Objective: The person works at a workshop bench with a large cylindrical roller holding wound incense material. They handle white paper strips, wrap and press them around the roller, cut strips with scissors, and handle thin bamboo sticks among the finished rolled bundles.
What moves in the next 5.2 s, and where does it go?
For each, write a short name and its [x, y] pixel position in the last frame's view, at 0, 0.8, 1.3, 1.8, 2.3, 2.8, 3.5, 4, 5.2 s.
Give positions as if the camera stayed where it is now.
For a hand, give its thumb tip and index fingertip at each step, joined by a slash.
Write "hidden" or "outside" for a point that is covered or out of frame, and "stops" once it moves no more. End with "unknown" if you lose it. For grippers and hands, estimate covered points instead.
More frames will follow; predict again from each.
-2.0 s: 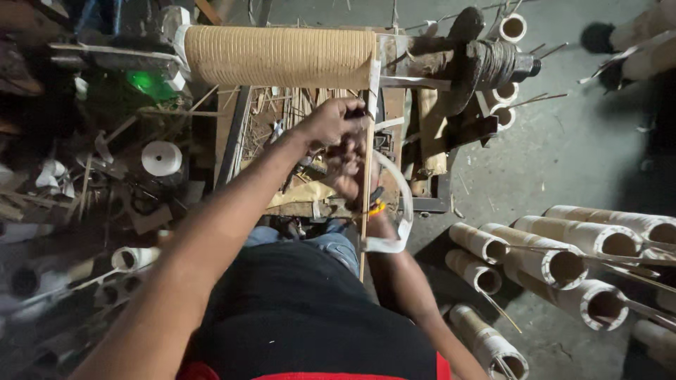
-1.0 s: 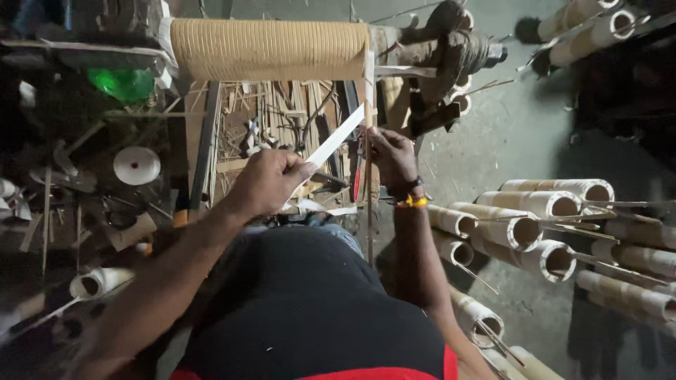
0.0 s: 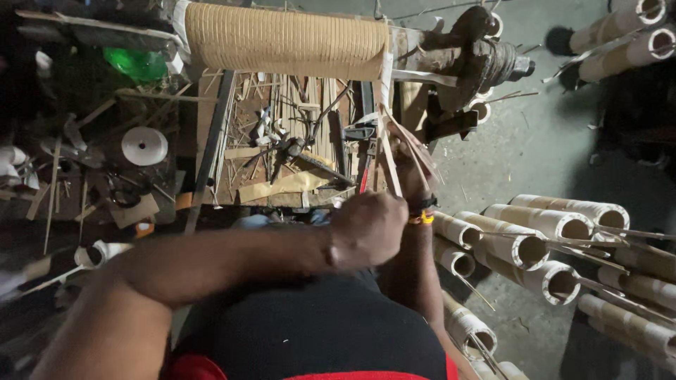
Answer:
long white tape strip: [392, 174] [422, 188] [419, 173] [453, 184] [353, 173] [370, 157] [368, 183] [381, 148] [362, 195]
left hand: [396, 226]/[386, 224] [459, 236]/[452, 224] [384, 113]/[378, 110] [403, 120]/[399, 112] [407, 139]/[407, 142] [373, 158]/[383, 167] [401, 159]/[405, 158] [382, 128]/[376, 131] [365, 155]/[372, 153]
right hand: [416, 146]/[398, 137] [399, 154]/[383, 141] [422, 157]/[403, 153] [451, 168]/[441, 157] [337, 206]/[340, 180] [391, 108]/[386, 110] [387, 142]/[391, 144] [387, 150]/[385, 154] [378, 167]/[385, 161]

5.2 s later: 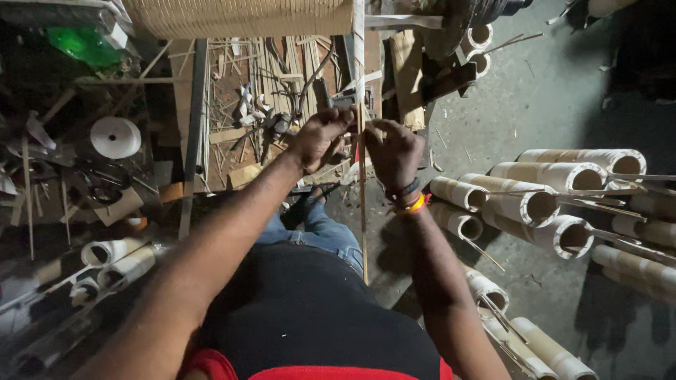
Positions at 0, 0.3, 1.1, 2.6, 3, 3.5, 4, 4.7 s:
long white tape strip: [352, 164] [377, 119] [378, 112] [354, 118] [336, 150] [351, 122] [321, 162] [430, 183]
left hand: [350, 120]/[358, 117] [351, 95]/[354, 101] [361, 125]/[366, 129] [357, 119]/[363, 114] [357, 115]/[357, 123] [345, 133]/[346, 132] [302, 195]/[304, 176] [501, 300]/[500, 285]
right hand: [366, 132]/[373, 124] [378, 123]/[379, 120] [387, 117]/[389, 117] [330, 160]/[335, 149] [384, 173]/[383, 176] [377, 100]/[370, 96] [375, 118]/[371, 105] [364, 130]/[361, 130]

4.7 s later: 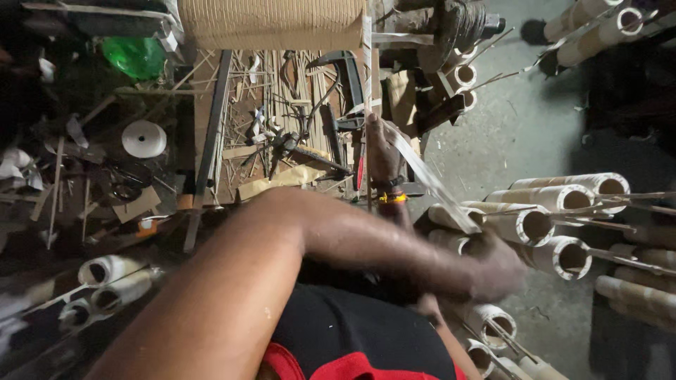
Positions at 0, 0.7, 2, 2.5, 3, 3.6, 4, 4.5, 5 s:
long white tape strip: [428, 179] [404, 206] [349, 187] [360, 187] [362, 186] [391, 187] [421, 188] [393, 203] [341, 195]
left hand: [500, 285]/[497, 270] [362, 122]/[371, 125] [351, 215]/[330, 229] [359, 220]/[339, 236] [365, 220]/[346, 231] [416, 249]/[393, 250] [469, 245]/[464, 236] [361, 128]/[359, 129] [352, 169]/[347, 170]
right hand: [367, 136]/[364, 138] [368, 131]/[362, 134] [375, 135]/[374, 131] [370, 139]/[367, 138] [371, 116]/[367, 116] [366, 151]/[363, 142] [372, 150]/[364, 149] [374, 149]/[359, 156] [336, 189]/[321, 199]

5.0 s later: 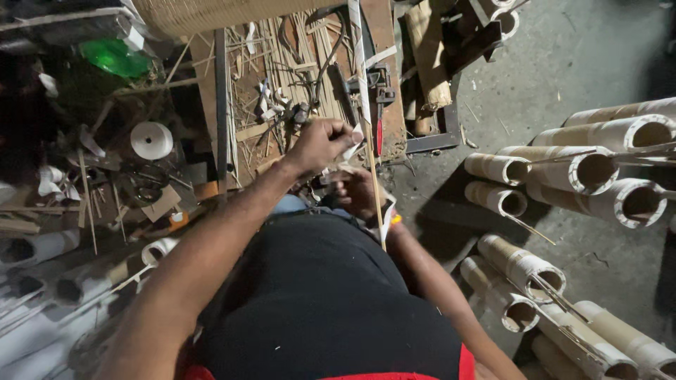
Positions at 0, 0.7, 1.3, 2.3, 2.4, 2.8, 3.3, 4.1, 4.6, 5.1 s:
long white tape strip: [354, 169] [348, 166] [350, 176] [364, 196] [370, 198] [421, 187] [441, 179] [408, 210] [371, 173] [368, 148]
left hand: [361, 140]/[356, 141] [343, 194]/[339, 200] [350, 205]/[340, 222] [368, 233]/[352, 247] [377, 239]/[361, 253] [461, 259]/[461, 250] [513, 259]/[487, 240] [373, 122]/[379, 121] [367, 146]/[359, 155] [365, 151]/[361, 157]
right hand: [349, 162]/[333, 175] [383, 128]/[374, 125] [378, 119]/[373, 121] [382, 135]/[379, 128] [380, 136]/[377, 127] [368, 132]/[373, 134] [385, 180]/[383, 186] [369, 136]/[364, 153] [404, 177]/[402, 176] [381, 127]/[381, 132]

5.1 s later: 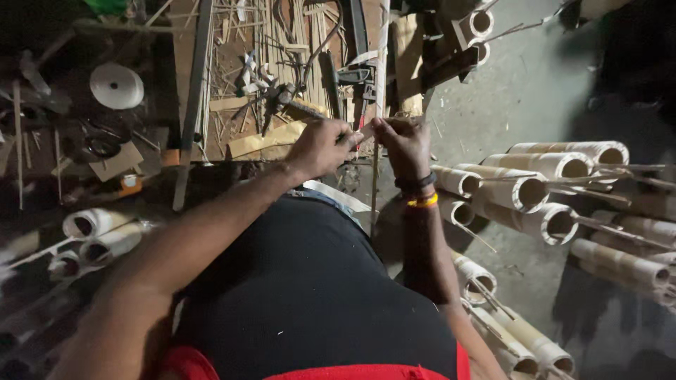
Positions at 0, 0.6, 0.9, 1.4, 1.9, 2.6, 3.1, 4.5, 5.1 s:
long white tape strip: [359, 137] [358, 143] [361, 151] [385, 146] [315, 170] [304, 168] [378, 146] [358, 148] [354, 156]
left hand: [357, 139]/[351, 145] [348, 154]/[338, 162] [356, 163]/[346, 173] [376, 172]/[368, 168] [409, 161]/[402, 161] [385, 143]/[381, 147] [366, 158]/[362, 165] [345, 162]/[338, 173] [344, 177]/[339, 182]
right hand: [377, 118]/[374, 124] [389, 129]/[381, 130] [395, 123]/[385, 130] [312, 67]/[308, 42] outside outside [401, 100]/[406, 90] [392, 144]/[386, 143] [391, 113]/[382, 123]

